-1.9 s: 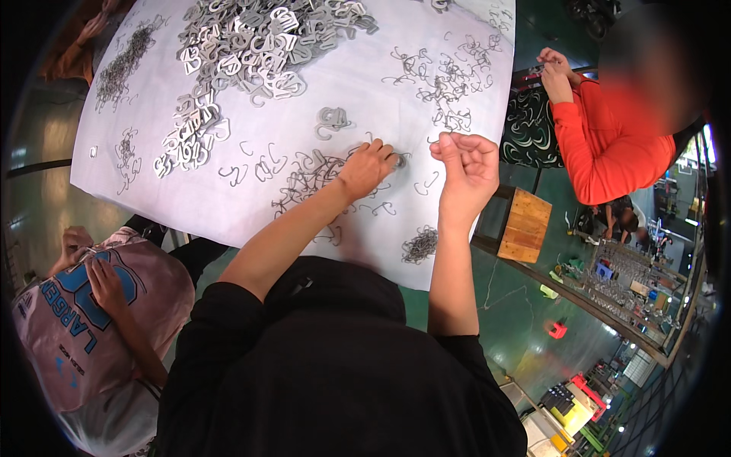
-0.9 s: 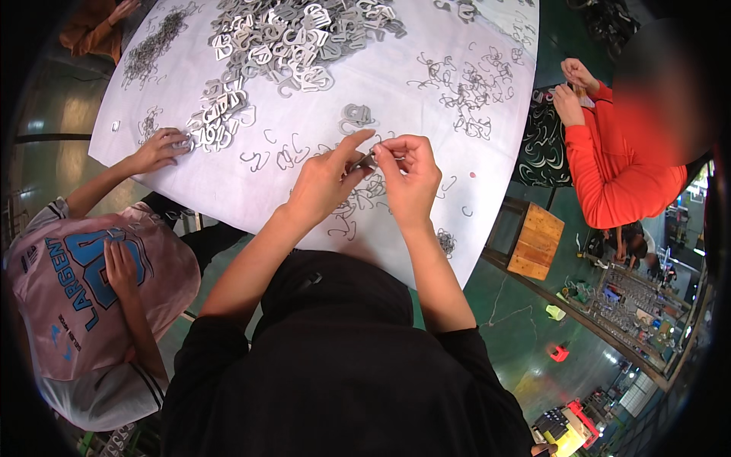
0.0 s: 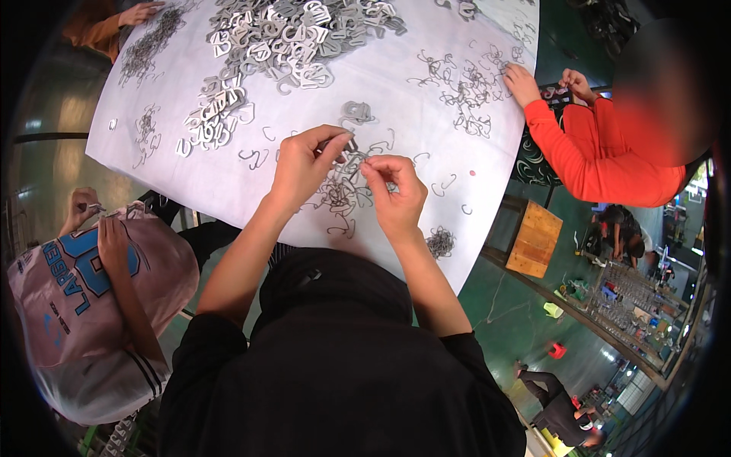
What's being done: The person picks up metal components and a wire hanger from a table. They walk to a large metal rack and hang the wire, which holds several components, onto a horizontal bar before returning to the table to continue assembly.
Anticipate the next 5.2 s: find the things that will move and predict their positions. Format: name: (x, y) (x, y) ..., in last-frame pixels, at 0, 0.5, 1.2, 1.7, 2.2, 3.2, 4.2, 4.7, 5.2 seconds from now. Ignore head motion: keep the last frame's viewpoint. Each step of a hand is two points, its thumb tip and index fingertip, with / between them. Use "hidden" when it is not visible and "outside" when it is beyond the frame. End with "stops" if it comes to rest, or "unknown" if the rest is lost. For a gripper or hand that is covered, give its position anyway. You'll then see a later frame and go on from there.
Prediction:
chain of metal buckles and wire hooks: (352, 153) (323, 142) (302, 140) (299, 136) (285, 137) (350, 140) (419, 121) (407, 119) (384, 97)
flat grey metal buckle: hidden hidden hidden hidden (390, 116) (405, 110) stops
left hand: (343, 139)/(346, 137) (318, 135)/(323, 128) (292, 123)/(299, 118) (291, 128)/(297, 122) (272, 124)/(278, 120) (351, 143)/(346, 132) (413, 110)/(413, 100) (412, 114)/(413, 101) (390, 94)/(394, 83)
right hand: (367, 165)/(376, 164) (395, 162)/(398, 158) (428, 157)/(430, 155) (359, 118)/(362, 107) (388, 114)/(390, 108) (371, 131)/(389, 119) (430, 143)/(447, 140) (412, 134)/(426, 128) (420, 134)/(424, 138)

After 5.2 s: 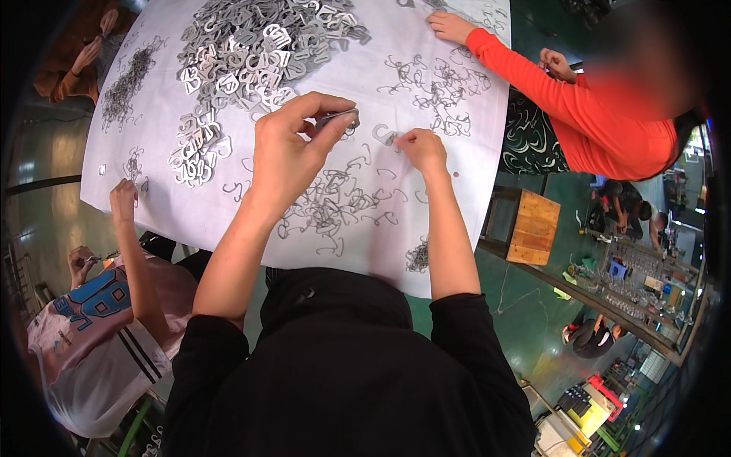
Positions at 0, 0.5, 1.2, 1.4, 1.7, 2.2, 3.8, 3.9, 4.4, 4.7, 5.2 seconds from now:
chain of metal buckles and wire hooks: (343, 121) (370, 132) (447, 144) (454, 152) (421, 154) (343, 136) (331, 133) (361, 135) (347, 318) (293, 368) (263, 366)
flat grey metal buckle: (385, 135) (385, 135) (390, 140) (390, 126) (387, 91) (364, 86) hidden hidden hidden hidden hidden
flat grey metal buckle: (322, 141) (322, 141) (322, 141) (322, 141) (322, 141) (322, 141) (322, 141) (322, 141) (328, 135) (271, 221) (252, 365)
left hand: (348, 117)/(351, 106) (362, 129)/(366, 114) (394, 147)/(384, 128) (393, 144)/(388, 133) (376, 74)/(382, 77) (332, 81)/(338, 63) (300, 94)/(308, 76) (312, 91)/(304, 84) (337, 137)/(326, 124) (281, 219)/(278, 200) (251, 367)/(248, 359)
right hand: (399, 142)/(404, 144) (400, 133)/(404, 133) (472, 145)/(480, 138) (477, 150)/(485, 145) (443, 145)/(451, 137) (366, 121)/(371, 111) (371, 98)/(381, 89) (413, 119)/(422, 103) (383, 318)/(392, 308) (307, 371)/(310, 369) (270, 361)/(273, 360)

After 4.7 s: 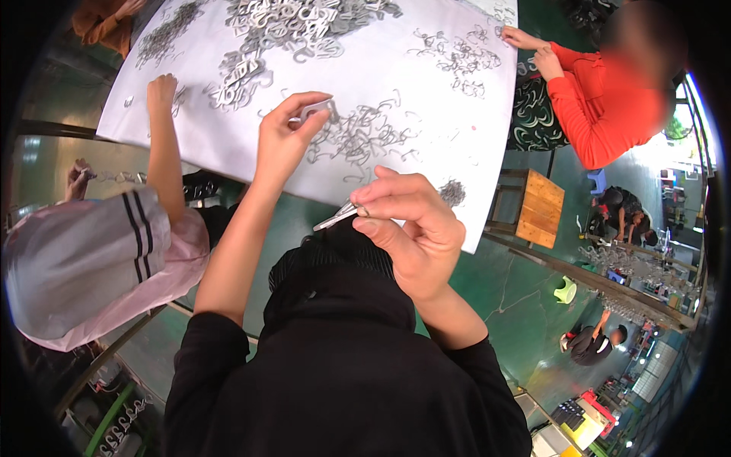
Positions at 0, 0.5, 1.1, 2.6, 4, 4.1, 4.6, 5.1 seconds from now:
chain of metal buckles and wire hooks: (339, 216) (279, 270) (283, 243) (290, 222) (300, 211) (301, 212) (297, 232) (295, 252)
flat grey metal buckle: (320, 111) (240, 318) hidden hidden hidden hidden hidden hidden
left hand: (328, 114)/(327, 98) (266, 267)/(266, 249) (274, 253)/(274, 240) (259, 147)/(262, 139) (341, 106)/(350, 94) (336, 79)/(343, 65) (324, 75)/(340, 64) (287, 129)/(287, 128)
right hand: (355, 224)/(363, 212) (288, 271)/(292, 267) (359, 171)/(362, 170) (302, 224)/(302, 221) (298, 236)/(300, 227) (300, 239)/(302, 230) (294, 258)/(296, 250) (294, 263)/(297, 256)

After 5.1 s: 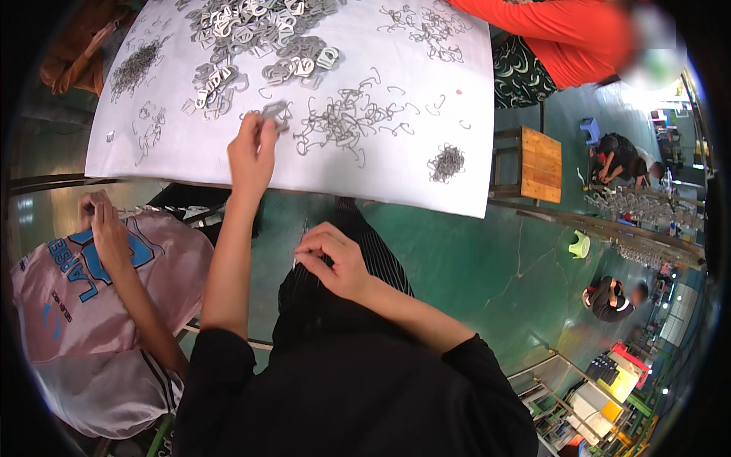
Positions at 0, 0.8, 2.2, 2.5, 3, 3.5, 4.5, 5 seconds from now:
chain of metal buckles and wire hooks: (300, 246) (317, 233) (309, 232) (312, 226) (314, 214) (312, 212) (305, 212) (303, 218)
flat grey metal buckle: (275, 113) (304, 221) hidden hidden hidden hidden hidden hidden
left hand: (270, 124)/(271, 124) (295, 232)/(296, 216) (305, 247)/(303, 235) (307, 240)/(305, 228) (309, 230)/(308, 219) (280, 86)/(273, 80) (289, 210)/(291, 191) (290, 225)/(291, 208)
right hand: (302, 257)/(303, 249) (324, 224)/(328, 220) (320, 223)/(319, 221) (320, 222)/(319, 220) (324, 210)/(326, 208) (334, 225)/(347, 213) (318, 211)/(328, 204) (324, 212)/(329, 204)

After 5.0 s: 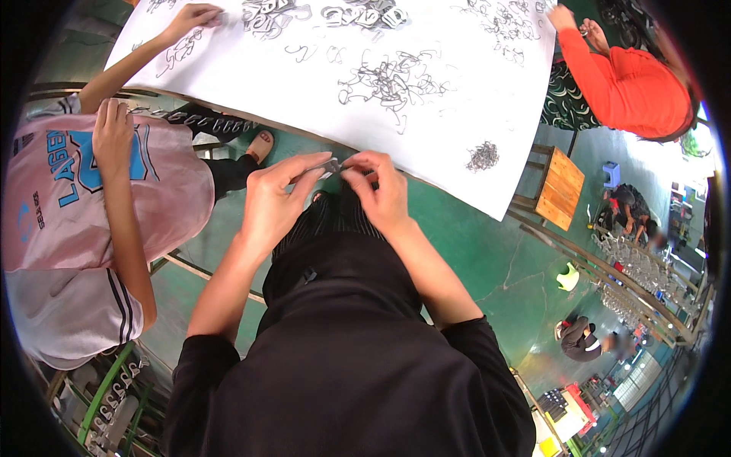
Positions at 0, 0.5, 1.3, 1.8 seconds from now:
left hand: (317, 171)/(323, 153) (307, 179)/(312, 163) (320, 172)/(319, 159) (329, 52)/(326, 45)
right hand: (353, 167)/(361, 161) (404, 112)/(404, 108) (348, 155)/(362, 143) (360, 170)/(377, 160)

